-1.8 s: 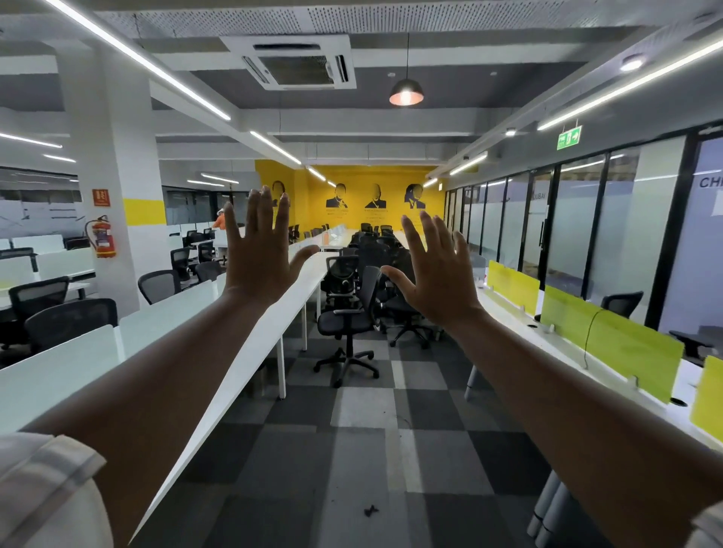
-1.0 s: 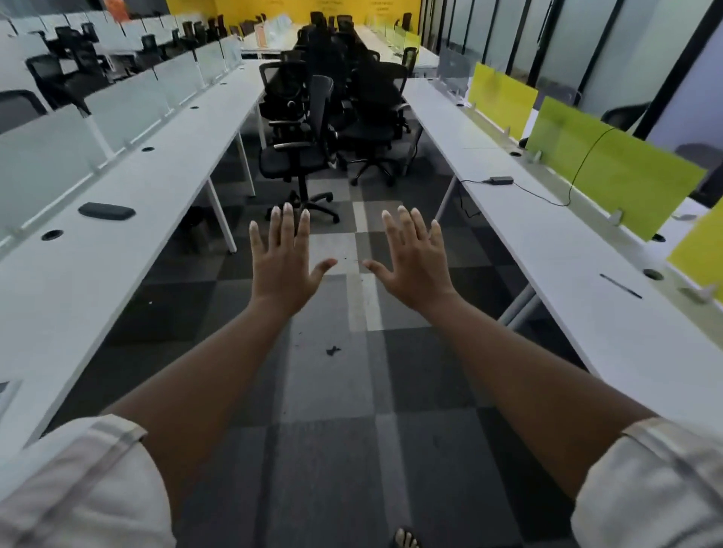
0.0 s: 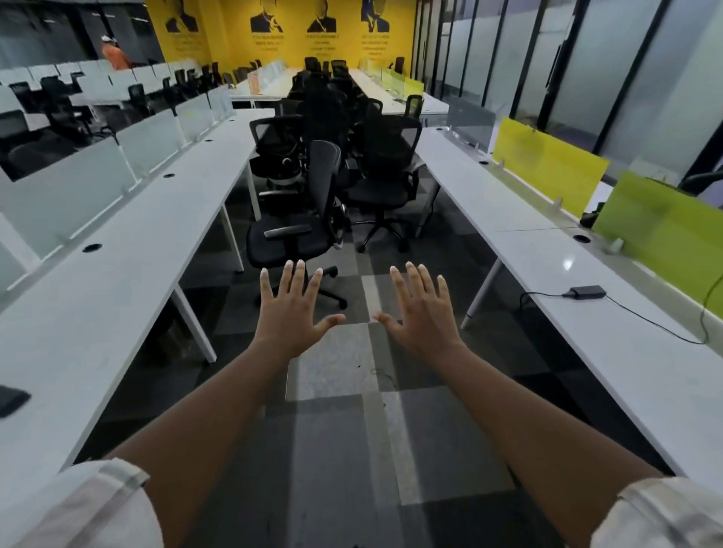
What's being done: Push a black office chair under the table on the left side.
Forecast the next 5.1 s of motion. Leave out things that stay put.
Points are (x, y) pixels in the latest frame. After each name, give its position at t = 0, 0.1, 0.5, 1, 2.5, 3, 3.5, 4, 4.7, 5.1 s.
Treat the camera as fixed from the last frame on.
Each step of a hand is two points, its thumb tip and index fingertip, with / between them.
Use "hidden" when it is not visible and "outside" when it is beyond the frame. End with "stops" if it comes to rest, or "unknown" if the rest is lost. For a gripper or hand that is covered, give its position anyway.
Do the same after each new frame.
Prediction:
black mesh office chair: (300, 226) (300, 226) (300, 226) (300, 226) (308, 220) (326, 223) (331, 226) (338, 255) (350, 325) (339, 383)
left hand: (341, 313)/(315, 266) (345, 287)/(321, 249) (357, 206)/(340, 187) (341, 175)/(327, 160) (341, 166)/(335, 162) (350, 178)/(347, 177) (357, 183)/(354, 182) (377, 206)/(368, 207) (398, 274)/(390, 272) (389, 336)/(379, 335)
right hand: (377, 311)/(399, 269) (377, 285)/(397, 248) (385, 203)/(395, 178) (361, 170)/(367, 152) (342, 157)/(333, 154) (357, 165)/(353, 164) (361, 170)/(357, 170) (365, 190)/(359, 190) (372, 250)/(362, 252) (356, 300)/(344, 302)

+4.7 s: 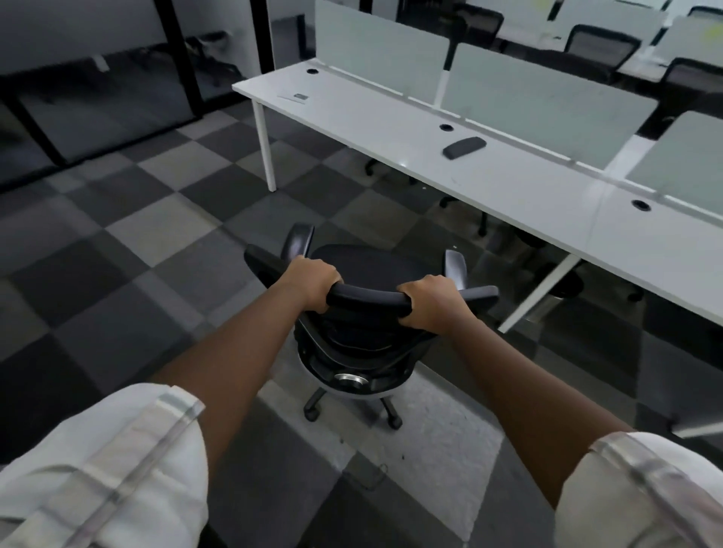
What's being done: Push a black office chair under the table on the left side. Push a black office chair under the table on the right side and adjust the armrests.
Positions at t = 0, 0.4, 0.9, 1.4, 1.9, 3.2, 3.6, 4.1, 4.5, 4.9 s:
black mesh office chair: (361, 314) (302, 247) (268, 179) (243, 137) (233, 101) (239, 83) (245, 83) (245, 83) hidden hidden
left hand: (318, 298)/(331, 296) (262, 226)/(273, 226) (230, 160)/(243, 163) (210, 116)/(219, 117) (211, 79)/(222, 84) (229, 64)/(238, 64) (233, 56)/(260, 40) (259, 99)/(294, 77) (275, 153)/(319, 135) (328, 225)/(378, 224)
right hand: (393, 315)/(399, 301) (327, 238)/(332, 227) (284, 171)/(288, 162) (252, 126)/(258, 119) (236, 92)/(243, 88) (254, 75)/(261, 71) (246, 72)/(270, 46) (261, 107)/(294, 90) (261, 157)/(295, 151) (300, 234)/(331, 252)

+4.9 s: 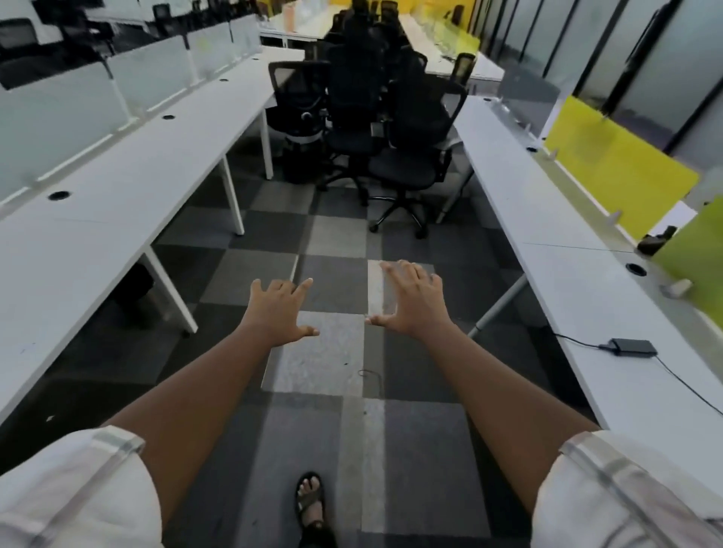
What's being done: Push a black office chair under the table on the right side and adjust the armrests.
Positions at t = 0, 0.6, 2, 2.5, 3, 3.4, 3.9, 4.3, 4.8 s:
black mesh office chair: (411, 153) (411, 153) (411, 153) (411, 153) (411, 153) (411, 153) (432, 143) (423, 143) (408, 152)
left hand: (320, 329)/(307, 276) (337, 203)/(334, 173) (362, 102)/(364, 87) (385, 85)/(387, 72) (392, 81)/(396, 69) (390, 81)/(396, 70) (389, 82)/(395, 71) (382, 80)/(389, 68) (381, 78)/(397, 66)
right hand: (365, 321)/(386, 263) (371, 201)/(393, 171) (387, 103)/(404, 93) (409, 84)/(424, 77) (410, 78)/(426, 78) (410, 64)/(421, 79) (407, 76)/(424, 81) (393, 78)/(411, 80) (373, 86)/(389, 86)

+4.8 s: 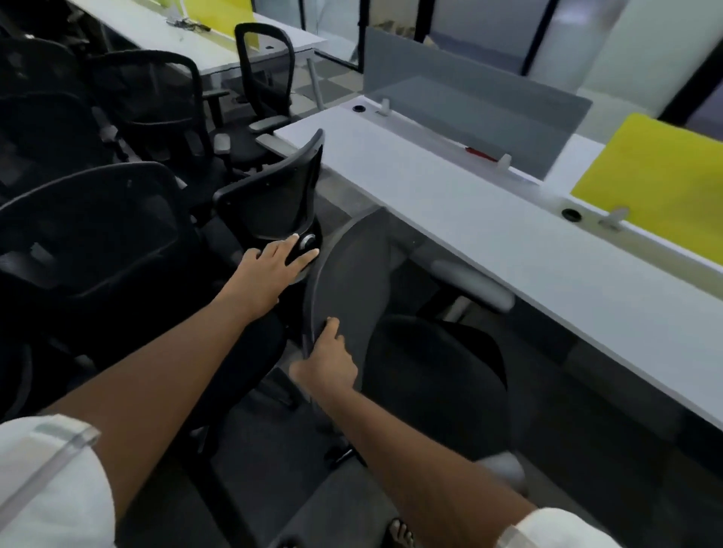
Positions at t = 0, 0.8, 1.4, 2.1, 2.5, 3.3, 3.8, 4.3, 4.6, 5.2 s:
black mesh office chair: (401, 356) (404, 398) (433, 448) outside outside outside outside hidden hidden hidden
left hand: (270, 297)/(309, 243) (323, 406)/(361, 384) (392, 546)/(434, 537) outside outside unknown
right hand: (293, 366)/(331, 319) (378, 467)/(390, 445) outside outside outside unknown

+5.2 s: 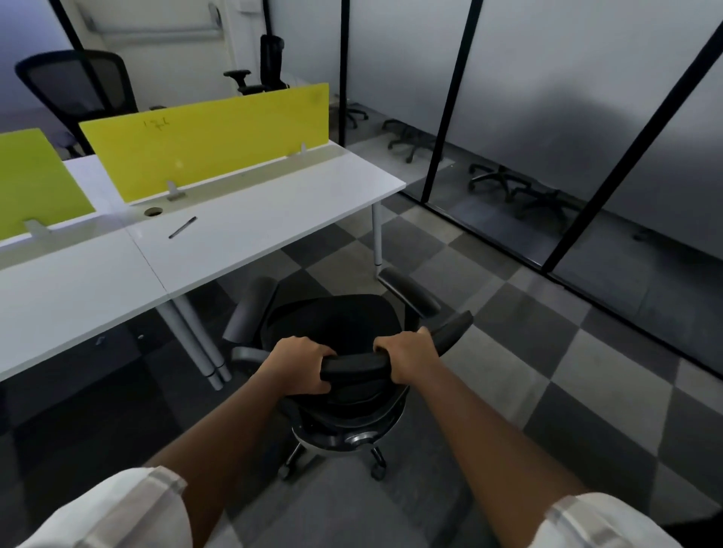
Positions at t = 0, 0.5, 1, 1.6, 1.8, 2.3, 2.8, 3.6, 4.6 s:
black mesh office chair: (342, 367) (361, 318) (362, 285) (372, 287) (372, 287) (372, 287) (372, 287) (366, 284) (365, 286)
left hand: (331, 385)/(339, 355) (386, 298)/(381, 282) (417, 250)/(405, 244) (448, 204)/(416, 204) (437, 200)/(404, 202) (410, 196)/(386, 190) (408, 199)/(386, 201) (396, 212)/(367, 216) (402, 216)/(375, 220)
right hand: (398, 369)/(384, 359) (429, 281)/(416, 275) (443, 232)/(430, 230) (454, 206)/(435, 210) (446, 182)/(429, 195) (429, 183)/(427, 182) (418, 200)/(413, 193) (402, 228)/(397, 213) (404, 228)/(401, 217)

